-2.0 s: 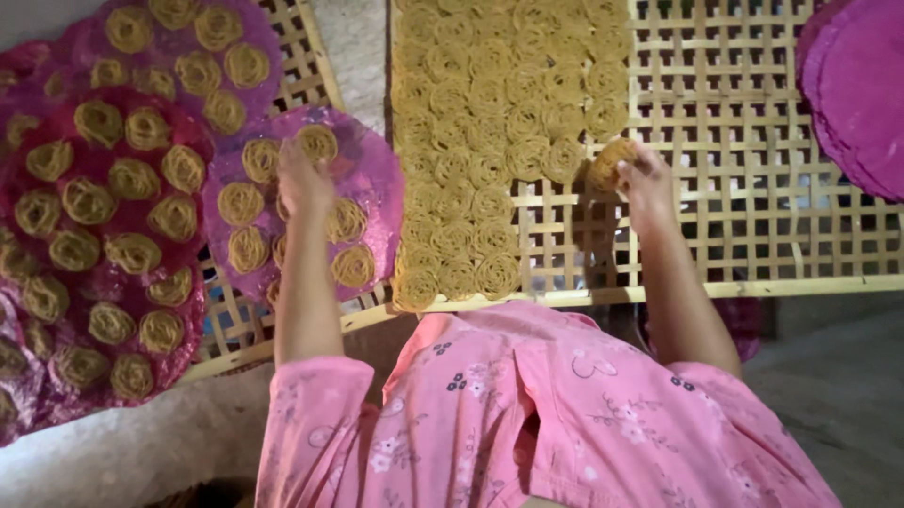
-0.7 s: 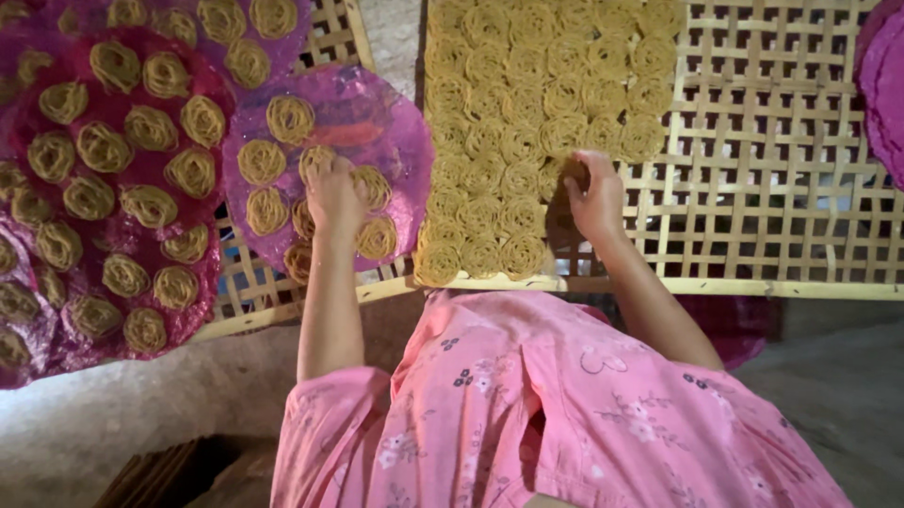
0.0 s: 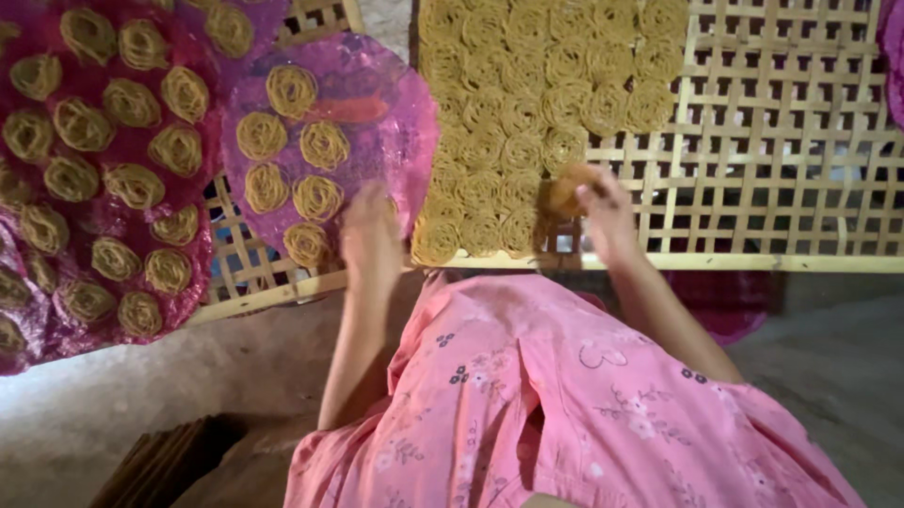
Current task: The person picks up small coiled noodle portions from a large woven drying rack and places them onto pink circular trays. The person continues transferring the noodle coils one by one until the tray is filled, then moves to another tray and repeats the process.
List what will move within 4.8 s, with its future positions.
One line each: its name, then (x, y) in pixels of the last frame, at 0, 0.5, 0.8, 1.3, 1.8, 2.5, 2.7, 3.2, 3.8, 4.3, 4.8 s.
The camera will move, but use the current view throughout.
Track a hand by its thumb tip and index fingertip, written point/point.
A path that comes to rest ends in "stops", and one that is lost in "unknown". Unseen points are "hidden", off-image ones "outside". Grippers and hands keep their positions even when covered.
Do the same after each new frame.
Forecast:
purple plastic sheet with orange print: (331, 147) (331, 147) (331, 147) (323, 152) (451, 177) (443, 178) (443, 178) (443, 178) (443, 178) (442, 186) (497, 171)
yellow noodle coil: (372, 223) (379, 230) (520, 244) (570, 233) (558, 214) stops
yellow noodle coil: (323, 144) (323, 144) (323, 144) (323, 144) (323, 144) (502, 185) (554, 177) (591, 122) (593, 117) stops
yellow noodle coil: (291, 90) (291, 90) (291, 90) (291, 90) (291, 90) (291, 90) (291, 90) (433, 105) (593, 144) (633, 130) (640, 104)
yellow noodle coil: (260, 135) (260, 135) (260, 135) (260, 135) (260, 135) (260, 135) (260, 135) (260, 135) (260, 135) (260, 135) (441, 155)
left hand: (402, 213)/(391, 181) (387, 232)/(377, 228) (496, 253)/(478, 220) (396, 169)/(388, 151) (497, 249)/(501, 216) (495, 196)/(491, 182) (488, 163)/(479, 139) (421, 111)/(405, 94) (416, 137)/(400, 113) (350, 138)/(336, 133) (435, 135)/(435, 132)
right hand: (573, 191)/(571, 173) (565, 203)/(570, 171) (545, 232)/(531, 225) (566, 241)/(579, 206) (627, 184)/(634, 164) (517, 184)/(502, 182) (563, 171)/(556, 161) (579, 151)/(593, 116) (597, 152)/(599, 137) (627, 139)/(646, 115) (467, 142)/(470, 122)

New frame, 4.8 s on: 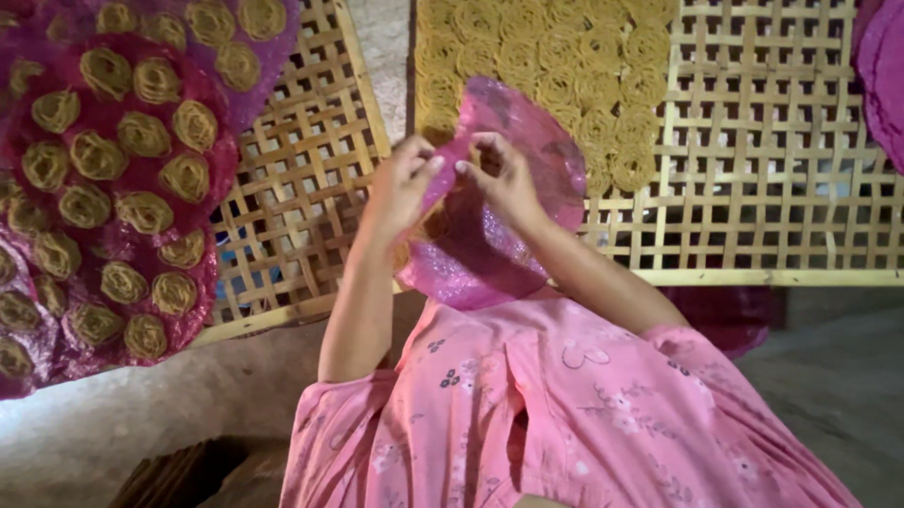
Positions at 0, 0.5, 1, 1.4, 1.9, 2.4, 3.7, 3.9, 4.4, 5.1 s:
purple plastic sheet with orange print: (494, 195) (427, 154) (427, 154) (427, 154) (427, 154) (437, 148) (495, 123) (519, 108) (461, 110) (649, 136)
yellow noodle coil: (503, 180) (585, 193) (602, 195) (582, 193) (582, 193) hidden hidden hidden hidden hidden
yellow noodle coil: (407, 238) (407, 238) (395, 193) (468, 231) (581, 232) (578, 229) hidden hidden hidden hidden
yellow noodle coil: (367, 209) (367, 209) (367, 209) (367, 209) (367, 209) (367, 209) (565, 205) (593, 204) (617, 227) hidden
left hand: (433, 160)/(433, 156) (384, 157)/(359, 121) (382, 193)/(376, 177) (471, 242)/(464, 213) (337, 206)/(311, 188) (364, 182)/(361, 182) (480, 171)/(481, 159) (527, 175)/(526, 142) (387, 128)/(387, 120) (566, 195)/(579, 172)
right hand: (465, 166)/(467, 146) (600, 188)/(599, 170) (589, 194)/(601, 169) (500, 223)/(481, 218) (584, 245)/(581, 222) (560, 206)/(570, 173) (576, 219)/(564, 196) (577, 209)/(567, 193) (601, 238)/(607, 213) (770, 96)/(790, 90)

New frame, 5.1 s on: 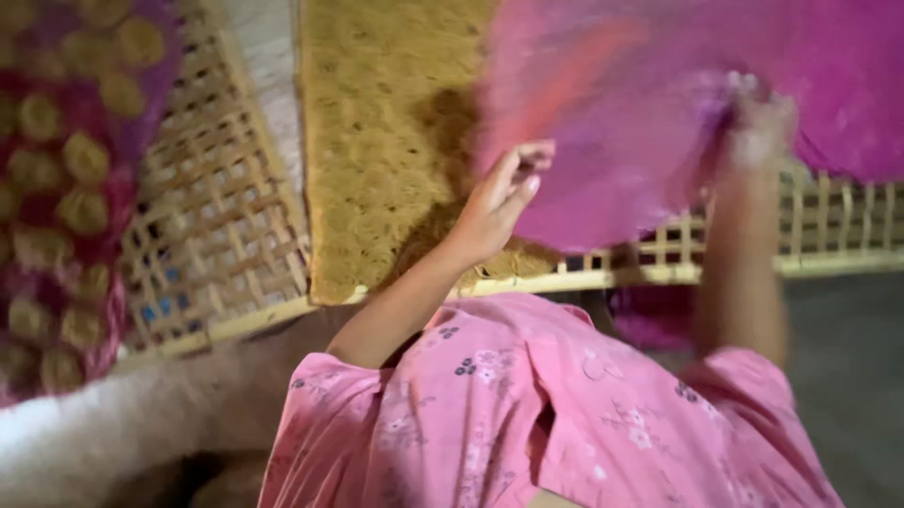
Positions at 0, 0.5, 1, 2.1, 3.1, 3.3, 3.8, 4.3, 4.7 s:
purple plastic sheet with orange print: (621, 113) (800, 151) (796, 136) (597, 14) (387, 181) stops
stack of purple plastic sheets: (852, 92) (852, 92) (771, 162) (589, 31) (387, 179) stops
round crimson plastic sheet: hidden hidden hidden hidden (71, 191) (54, 198) outside (98, 343) (66, 317)
left hand: (535, 181)/(548, 157) (389, 263)/(389, 251) (332, 265)/(330, 255) (314, 264)/(313, 251) (186, 230)/(153, 228) (172, 233)/(149, 218) (62, 300)/(12, 290) (220, 367)/(190, 382) (143, 346)/(133, 340)
right hand: (741, 62)/(761, 54) (757, 57)/(771, 46) (805, 91)/(819, 78) outside (253, 101)/(257, 79) (244, 93)/(256, 87) (133, 87)/(165, 87) (252, 211)/(248, 178) (177, 195)/(180, 155)

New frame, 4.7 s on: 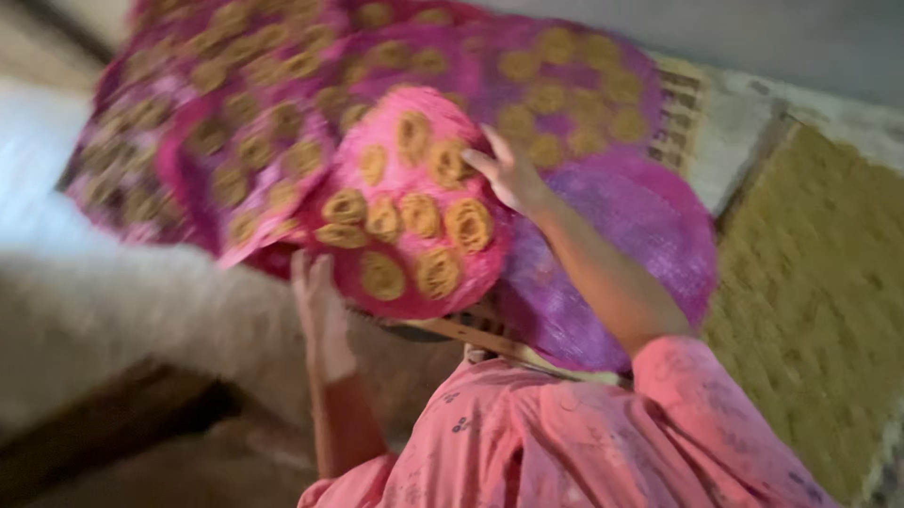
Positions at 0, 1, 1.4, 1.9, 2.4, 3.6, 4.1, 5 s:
round crimson plastic sheet: (410, 205) outside outside stops
yellow noodle coil: (423, 53) (423, 53) (423, 53) outside outside outside stops
yellow noodle coil: (384, 76) (384, 76) (384, 76) (384, 76) (761, 231) outside outside outside
yellow noodle coil: (367, 104) (367, 104) (367, 104) (367, 104) (367, 104) (711, 257) (787, 240) outside
yellow noodle coil: (451, 66) (451, 66) (451, 66) (451, 66) (451, 66) (451, 66) (451, 66) outside
left hand: (325, 259)/(309, 248) (707, 245)/(700, 226) (762, 295)/(749, 247) (765, 229)/(749, 208) (774, 229)/(764, 222) (700, 254)/(683, 228) (742, 250)/(737, 243) (845, 321)/(833, 305)
right hand: (469, 154)/(482, 125) (894, 269)/(892, 258) outside (829, 264)/(835, 249) (873, 201)/(874, 201) (896, 153)/(899, 140) (830, 209)/(802, 218) outside

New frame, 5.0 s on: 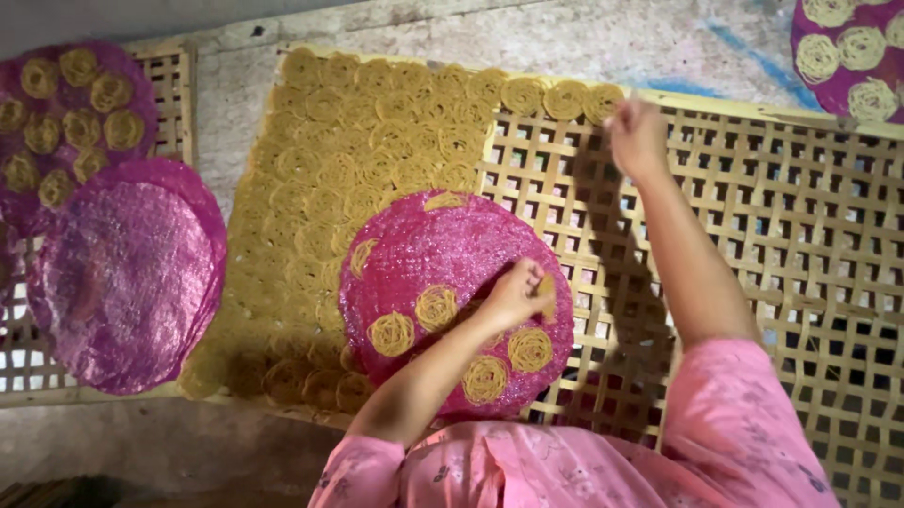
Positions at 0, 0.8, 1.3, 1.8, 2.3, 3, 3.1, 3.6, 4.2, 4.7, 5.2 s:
yellow noodle coil: (542, 294) (638, 100) stops
yellow noodle coil: (436, 308) (436, 308) (500, 260) (523, 123) (514, 103) (514, 103) (514, 103) (514, 103) (514, 103) (514, 103) hidden
yellow noodle coil: (391, 334) (391, 334) (391, 334) (399, 339) (455, 288) (557, 113) (549, 102) (549, 102) (549, 102) (549, 102) hidden
yellow noodle coil: (478, 318) (478, 318) (478, 318) (478, 318) (478, 318) (493, 307) (497, 303) (599, 142) (605, 108) (572, 101) hidden
yellow noodle coil: (530, 350) (530, 350) (530, 350) (530, 350) (530, 350) (530, 350) (530, 350) (549, 316) (557, 312) (602, 143) (607, 137)
left hand: (548, 292)/(541, 277) (413, 311)/(404, 288) (497, 253)/(486, 231) (399, 331)/(386, 313) (458, 284)/(453, 269) (492, 308)/(487, 297) (501, 297)/(493, 288) (552, 310)/(554, 282) (553, 323)/(547, 318) (507, 238)/(505, 221) (390, 284)/(354, 261)
right hand: (616, 116)/(615, 114) (645, 97)/(646, 86) (509, 228)/(495, 226) (531, 117)/(536, 97) (481, 271)/(468, 274) (561, 124)/(569, 97) (551, 148)/(557, 134) (605, 136)/(605, 114) (598, 123)/(617, 99) (611, 140)/(611, 125) (611, 130)/(627, 108)

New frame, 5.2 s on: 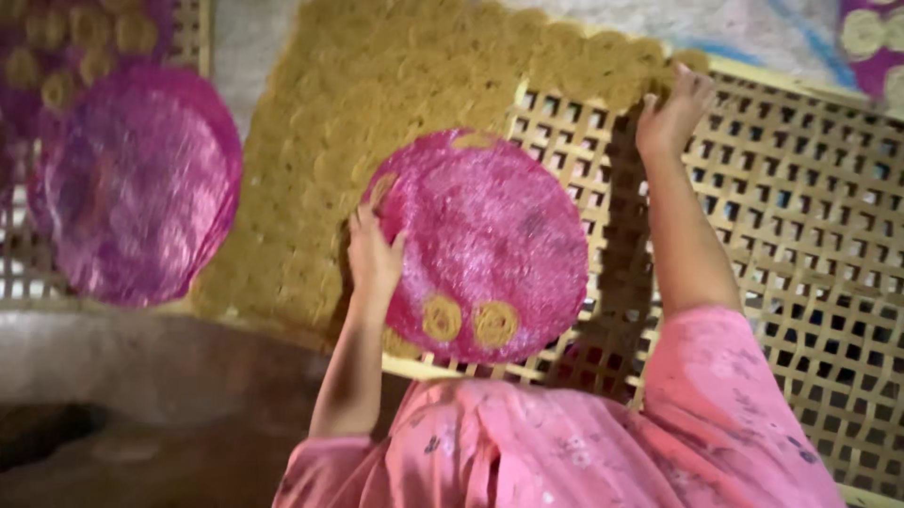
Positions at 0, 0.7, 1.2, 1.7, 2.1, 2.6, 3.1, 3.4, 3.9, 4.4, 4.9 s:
round crimson plastic sheet: (477, 247) (481, 209) (404, 188) (404, 188) (404, 188) (410, 191) (385, 157) (166, 155) (163, 190) stops
yellow noodle coil: (661, 93) (680, 83) (693, 77) stops
yellow noodle coil: (493, 325) (480, 301) (564, 114) (559, 94) (547, 92) (547, 92) hidden hidden hidden hidden hidden
yellow noodle coil: (442, 319) (442, 319) (442, 319) (421, 254) (482, 218) (588, 100) (591, 94) (593, 90) stops
yellow noodle coil: hidden hidden hidden hidden hidden hidden (490, 164) (490, 164) (510, 138) (650, 100) (654, 99)
left hand: (410, 231)/(374, 204) (442, 244)/(436, 232) (411, 242)/(405, 211) (424, 250)/(422, 240) (486, 221)/(475, 206) (498, 259)/(497, 214) (352, 184)/(341, 159) (58, 236)/(45, 235) (271, 180)/(229, 162) (483, 190)/(480, 158) (496, 174)/(489, 172)
right hand: (655, 92)/(677, 69) (486, 283)/(483, 271) (583, 111)/(583, 93) (562, 97)/(578, 77) (507, 194)/(499, 195) (592, 107)/(600, 76) (612, 121)/(630, 101) (597, 157)/(607, 139) (522, 151)/(520, 143) (670, 87)/(665, 93) (647, 107)/(663, 97)

